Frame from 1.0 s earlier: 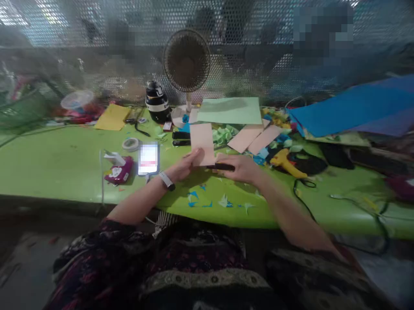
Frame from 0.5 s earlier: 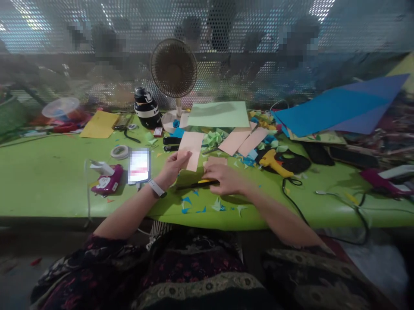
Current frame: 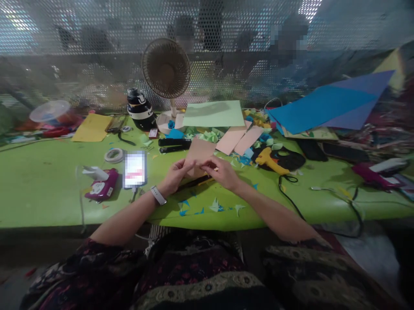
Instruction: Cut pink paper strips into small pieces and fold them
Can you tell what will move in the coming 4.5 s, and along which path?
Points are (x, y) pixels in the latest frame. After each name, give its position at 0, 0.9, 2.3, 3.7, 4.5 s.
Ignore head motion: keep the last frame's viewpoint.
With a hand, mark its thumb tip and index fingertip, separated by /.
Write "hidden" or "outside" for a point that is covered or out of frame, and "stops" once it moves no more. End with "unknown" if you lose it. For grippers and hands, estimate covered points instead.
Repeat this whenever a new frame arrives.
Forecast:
yellow and black utility knife: (193, 183) (197, 181) (226, 155) stops
pink paper strip: (200, 153) (182, 152) (199, 169) (201, 161) (200, 160)
small pink paper piece: (200, 171) (212, 170) stops
left hand: (196, 161)/(196, 163) (180, 150)/(178, 152) (194, 160)/(197, 158) (198, 165)/(202, 161) (197, 164)/(200, 166)
right hand: (199, 166)/(202, 168) (209, 177)/(204, 172) (208, 173)/(198, 176) (206, 163)/(213, 170) (206, 161)/(211, 159)

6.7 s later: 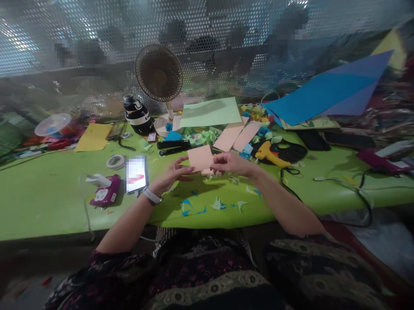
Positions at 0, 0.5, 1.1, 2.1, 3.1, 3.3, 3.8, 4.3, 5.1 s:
yellow and black utility knife: (220, 152) (220, 152) (217, 154) (208, 151) (207, 160) (207, 160) (206, 161) (202, 164) (202, 188)
pink paper strip: (201, 158) (197, 160) (190, 161) (177, 152) (183, 157) (183, 157) (182, 156) (183, 157) (199, 163)
left hand: (195, 169)/(193, 157) (199, 173)/(196, 161) (193, 163)/(188, 157) (180, 153)/(177, 149) (184, 156)/(182, 153) (184, 156)/(182, 154) (182, 154)/(181, 153) (185, 155)/(185, 156) (200, 165)/(197, 162)
right hand: (209, 170)/(214, 171) (204, 173)/(209, 173) (223, 160)/(220, 154) (225, 155)/(217, 148) (218, 163)/(208, 156) (217, 162)/(207, 156) (214, 162)/(206, 156) (209, 165)/(203, 158) (201, 164)/(204, 167)

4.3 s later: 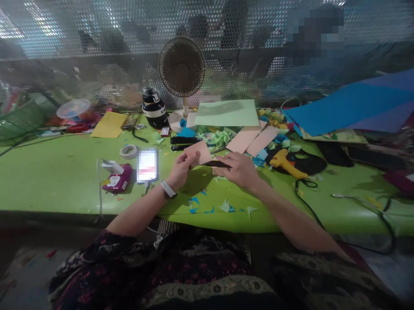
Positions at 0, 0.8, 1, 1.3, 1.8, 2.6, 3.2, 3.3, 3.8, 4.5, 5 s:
yellow and black utility knife: (217, 164) (212, 188) stops
pink paper strip: (197, 154) (217, 161) (226, 159) stops
pink paper strip: (243, 140) (243, 140) (243, 140) (243, 140) (243, 140) (247, 137) (246, 140) (244, 140) (205, 164) (197, 159) (200, 155)
left hand: (199, 153)/(198, 154) (212, 165)/(209, 161) (205, 158)/(202, 156) (203, 157)/(202, 157) (205, 159)/(203, 157) (207, 161)/(205, 159) (207, 163)/(205, 160) (207, 162)/(205, 159) (201, 151)/(210, 162) (205, 158)/(206, 158) (199, 151)/(211, 155)
right hand: (220, 166)/(215, 158) (213, 163)/(215, 167) (224, 156)/(229, 161) (233, 154)/(237, 145) (236, 147)/(237, 151) (236, 148)/(236, 150) (242, 147)/(237, 149) (244, 144)/(239, 147) (209, 180)/(209, 180) (217, 172)/(206, 167) (211, 166)/(216, 171)

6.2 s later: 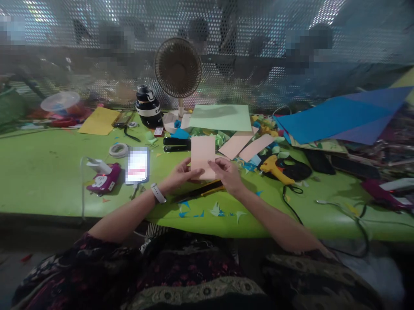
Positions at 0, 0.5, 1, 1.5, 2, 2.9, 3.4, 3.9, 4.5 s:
yellow and black utility knife: (201, 191) (201, 191) (201, 191) (201, 191) (201, 191) (201, 191) (201, 191) (201, 191) (208, 179)
pink paper strip: (203, 157) (204, 158) (203, 155) (204, 155) (200, 155) (205, 159) (201, 157) (187, 146) (177, 145)
left hand: (204, 171)/(203, 160) (203, 169)/(204, 167) (203, 168)/(203, 168) (204, 175)/(203, 174) (203, 172)/(201, 171) (194, 170)/(191, 173) (200, 167)/(198, 167) (186, 156)/(184, 151) (182, 147)/(182, 146)
right hand: (208, 162)/(212, 169) (210, 160)/(215, 170) (208, 163)/(213, 171) (208, 163)/(212, 169) (202, 170)/(206, 173) (210, 166)/(215, 172) (202, 176)/(204, 177) (211, 188)/(205, 182) (221, 185)/(213, 178)

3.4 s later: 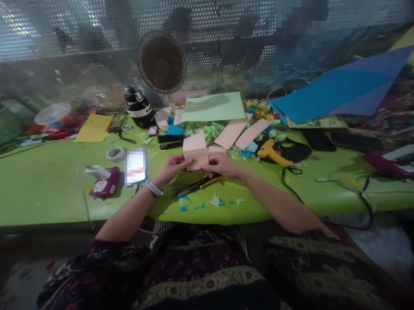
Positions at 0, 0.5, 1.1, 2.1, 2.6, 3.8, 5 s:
yellow and black utility knife: (201, 183) (199, 183) (204, 171) (212, 149) (211, 153) (202, 163) (192, 175)
pink paper strip: (195, 151) (181, 142) (171, 142) (173, 142) (174, 142) (179, 145) (182, 148)
left hand: (195, 161)/(195, 161) (180, 151)/(179, 147) (175, 143)/(176, 143) (180, 149)/(182, 149) (181, 150)/(184, 151) (186, 151)/(185, 152) (192, 157)/(192, 156)
right hand: (199, 170)/(202, 170) (209, 180)/(203, 175) (219, 176)/(210, 170) (226, 156)/(220, 148) (224, 158)/(217, 150) (209, 165)/(205, 159) (212, 153)/(219, 159)

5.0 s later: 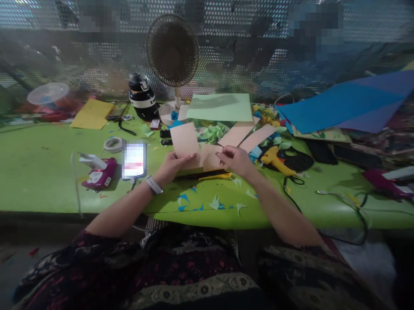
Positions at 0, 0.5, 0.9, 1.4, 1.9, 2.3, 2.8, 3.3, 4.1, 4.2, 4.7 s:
pink paper strip: (185, 146) (195, 156) (197, 162) (201, 164) (201, 165) (201, 166) (202, 165) (204, 164) (195, 157) (196, 155) (207, 147)
left hand: (195, 155)/(194, 154) (195, 152)/(197, 156) (200, 158)/(202, 158) (205, 171)/(208, 165) (205, 170)/(209, 167) (205, 169)/(208, 167) (204, 169)/(206, 169) (205, 173)/(205, 173) (203, 168)/(203, 167) (203, 168)/(202, 167) (191, 151)/(193, 152)
right hand: (215, 153)/(221, 160) (206, 171)/(196, 170) (206, 165)/(203, 167) (208, 159)/(211, 163) (207, 160)/(211, 163) (207, 161)/(210, 164) (208, 157)/(212, 150) (208, 156)/(212, 160) (201, 164)/(210, 169) (203, 163)/(211, 168) (212, 155)/(218, 161)

